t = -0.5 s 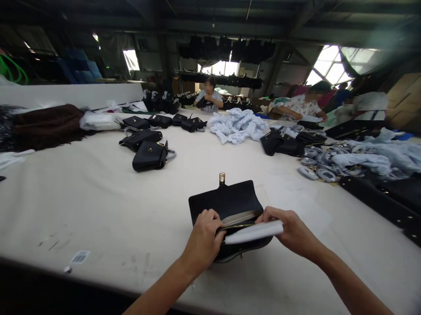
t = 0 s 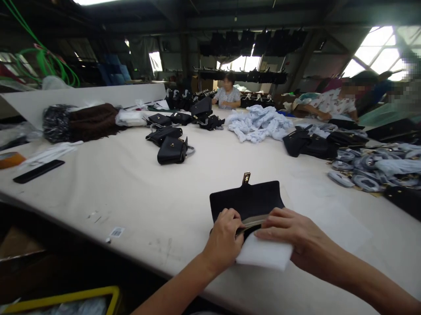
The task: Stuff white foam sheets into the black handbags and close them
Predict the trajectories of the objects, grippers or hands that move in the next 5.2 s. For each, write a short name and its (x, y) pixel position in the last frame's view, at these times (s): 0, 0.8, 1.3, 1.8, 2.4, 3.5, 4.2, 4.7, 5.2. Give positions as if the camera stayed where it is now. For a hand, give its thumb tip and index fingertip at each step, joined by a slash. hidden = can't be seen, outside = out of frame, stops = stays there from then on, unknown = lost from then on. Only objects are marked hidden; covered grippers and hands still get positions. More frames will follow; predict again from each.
black handbag with gold clasp: (249, 219) (244, 231) (246, 223) (247, 232) (259, 241) (266, 250) (269, 248) (268, 247) (270, 251)
white foam sheet: (264, 251) (257, 226) (257, 239) (254, 243) hidden hidden hidden hidden hidden
left hand: (237, 231)/(246, 233) (231, 223)/(235, 230) (240, 228)/(248, 234) (242, 235)/(249, 244) (246, 246)/(256, 248) (247, 257)/(256, 256) (288, 261)/(299, 251) (299, 253)/(308, 266) unknown
right hand: (278, 238)/(257, 235) (274, 224)/(265, 229) (274, 239)/(263, 244) (264, 240)/(265, 243) (256, 237)/(249, 241) (278, 255)/(266, 252) (318, 268)/(313, 255) (325, 269)/(313, 258) (341, 290)/(319, 262)

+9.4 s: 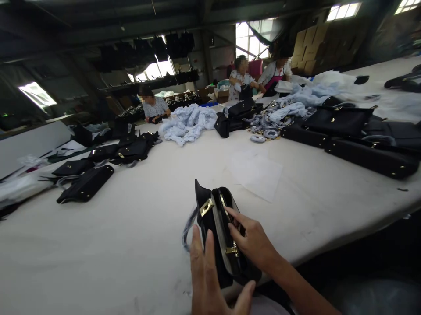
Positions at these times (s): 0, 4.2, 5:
black handbag with gold clasp: (222, 236) (226, 230) (222, 224)
left hand: (236, 268)/(202, 234) (198, 235)/(201, 233) (210, 246)/(212, 228)

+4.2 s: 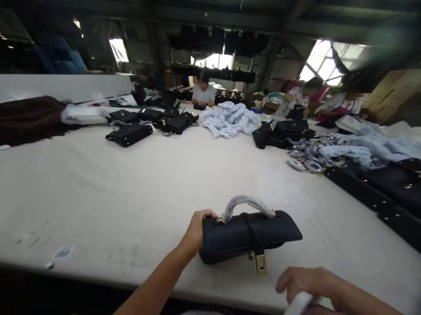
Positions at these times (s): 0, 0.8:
left hand: (217, 225)/(219, 224) (226, 241)/(231, 226)

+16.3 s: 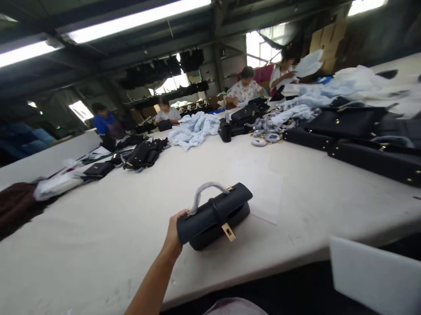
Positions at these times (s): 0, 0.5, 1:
black handbag with gold clasp: (215, 217) (206, 214) (205, 213)
white foam sheet: hidden (245, 226) (223, 223)
left hand: (195, 214)/(196, 216) (189, 209)/(187, 215) (193, 208)/(193, 210)

